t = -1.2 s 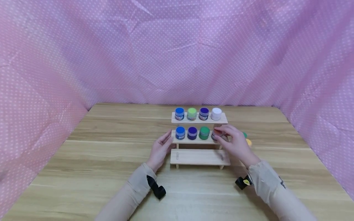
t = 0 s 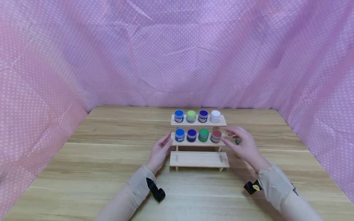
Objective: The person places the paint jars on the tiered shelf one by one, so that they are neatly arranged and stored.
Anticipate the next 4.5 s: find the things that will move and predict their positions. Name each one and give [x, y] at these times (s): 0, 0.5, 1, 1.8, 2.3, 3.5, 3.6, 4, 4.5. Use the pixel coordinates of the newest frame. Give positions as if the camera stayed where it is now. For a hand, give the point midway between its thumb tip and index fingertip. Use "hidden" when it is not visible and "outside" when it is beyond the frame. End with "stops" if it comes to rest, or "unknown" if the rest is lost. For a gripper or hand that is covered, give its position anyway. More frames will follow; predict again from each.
right hand: [223, 135] [229, 141] [232, 145] [246, 145] [250, 143] [243, 142] stops

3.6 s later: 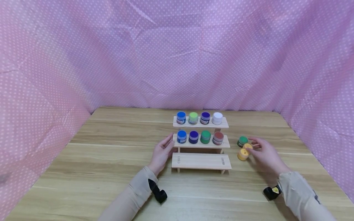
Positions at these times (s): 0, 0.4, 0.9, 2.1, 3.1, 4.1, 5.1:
yellow paint jar: [248, 147] [248, 148] [247, 148] [255, 151] [256, 153] [255, 149] [244, 148]
right hand: [247, 144] [247, 144] [245, 143] [253, 150] [255, 154] [254, 148] [242, 148]

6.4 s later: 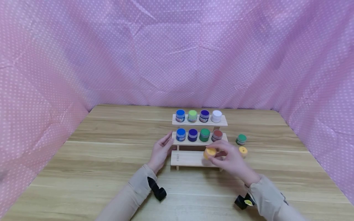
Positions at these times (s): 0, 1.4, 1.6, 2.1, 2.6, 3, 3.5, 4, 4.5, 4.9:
yellow paint jar: [210, 153] [185, 156] [184, 156] [182, 157] stops
right hand: [207, 155] [181, 157] [179, 157] [177, 158] [176, 157] [176, 156] [183, 153] [197, 153] [214, 152] [229, 149]

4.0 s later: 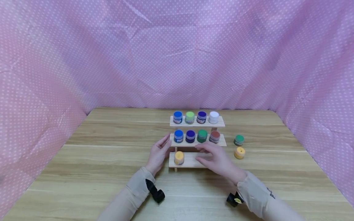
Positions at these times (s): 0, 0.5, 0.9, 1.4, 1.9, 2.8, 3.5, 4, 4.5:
right hand: [195, 155] [212, 153] [227, 150] [235, 148] [238, 146] [236, 148] [236, 156] [238, 157] [235, 156]

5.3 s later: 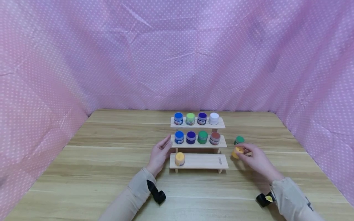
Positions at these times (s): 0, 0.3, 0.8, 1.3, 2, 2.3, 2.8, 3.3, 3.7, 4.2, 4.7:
yellow paint jar with dark spot on lid: [238, 152] [236, 152] [236, 152] [233, 156] [218, 151] [212, 152] [202, 153] [198, 156] [198, 158] [195, 156] [191, 152]
right hand: [236, 151] [235, 151] [235, 150] [231, 154] [217, 151] [210, 152] [198, 153] [195, 158] [195, 160] [191, 157] [188, 153]

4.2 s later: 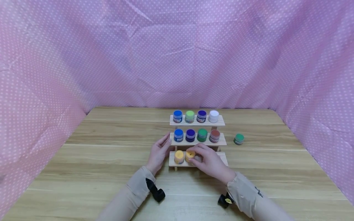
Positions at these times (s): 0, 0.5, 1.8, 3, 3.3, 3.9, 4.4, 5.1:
right hand: [186, 157] [183, 153] [188, 156] [216, 152] [223, 148] [231, 144] [238, 140] [240, 137]

